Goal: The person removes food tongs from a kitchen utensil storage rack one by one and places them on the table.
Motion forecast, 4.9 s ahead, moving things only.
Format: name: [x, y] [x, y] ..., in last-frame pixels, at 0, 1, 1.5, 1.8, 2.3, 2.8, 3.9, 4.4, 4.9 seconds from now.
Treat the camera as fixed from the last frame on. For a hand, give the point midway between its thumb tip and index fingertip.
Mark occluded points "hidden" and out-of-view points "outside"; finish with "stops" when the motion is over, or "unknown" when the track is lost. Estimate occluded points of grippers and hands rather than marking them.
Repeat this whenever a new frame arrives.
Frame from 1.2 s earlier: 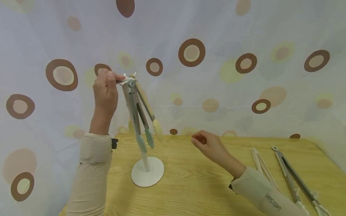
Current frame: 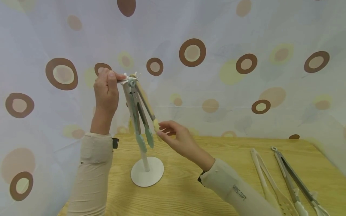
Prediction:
steel tongs with teal tips: [139, 118] [139, 118] [139, 118] [139, 118] [140, 119] [140, 120] [143, 117] [148, 117] [156, 116]
right hand: [163, 129] [150, 121] [145, 120] [144, 119] [144, 121] [145, 122] [149, 119] [152, 119] [159, 117]

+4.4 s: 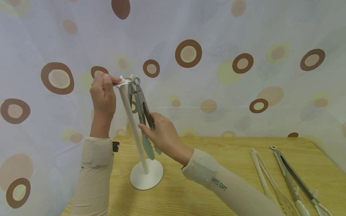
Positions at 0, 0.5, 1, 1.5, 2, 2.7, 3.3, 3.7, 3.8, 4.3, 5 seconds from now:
steel tongs with teal tips: [144, 119] [152, 118] [169, 118] [184, 119] [196, 122] [207, 126] [215, 134] [219, 139] [220, 140] [224, 146] [230, 154]
right hand: [148, 121] [155, 119] [170, 117] [185, 115] [197, 116] [209, 122] [216, 128] [219, 132] [220, 134] [223, 140] [229, 147]

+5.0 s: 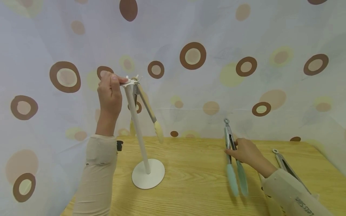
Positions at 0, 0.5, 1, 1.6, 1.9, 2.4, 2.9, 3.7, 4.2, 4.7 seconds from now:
steel tongs with teal tips: [232, 155] [237, 162] [239, 167] [240, 172] [241, 174] [242, 176] stops
right hand: [231, 149] [235, 157] [237, 162] [238, 167] [239, 169] [240, 169] [240, 168] [239, 168] stops

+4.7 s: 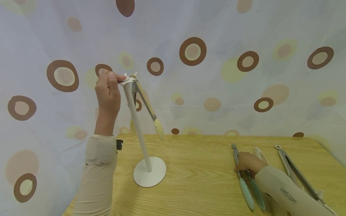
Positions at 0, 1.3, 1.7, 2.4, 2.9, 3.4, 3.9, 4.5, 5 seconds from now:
steel tongs with teal tips: [243, 175] [245, 167] stops

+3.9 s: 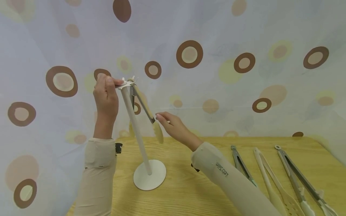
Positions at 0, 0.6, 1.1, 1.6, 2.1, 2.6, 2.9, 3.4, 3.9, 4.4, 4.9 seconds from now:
right hand: [161, 116] [153, 106] [145, 101] [143, 98] [142, 97] [140, 103] [140, 104] [147, 105] [151, 110] [153, 106] [154, 104]

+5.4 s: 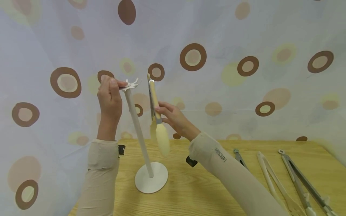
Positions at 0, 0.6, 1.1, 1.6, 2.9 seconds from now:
steel tongs with yellow tips: [156, 115] [167, 117] [175, 120] [190, 127] [210, 153]
right hand: [160, 106] [169, 107] [179, 109] [192, 118] [212, 138]

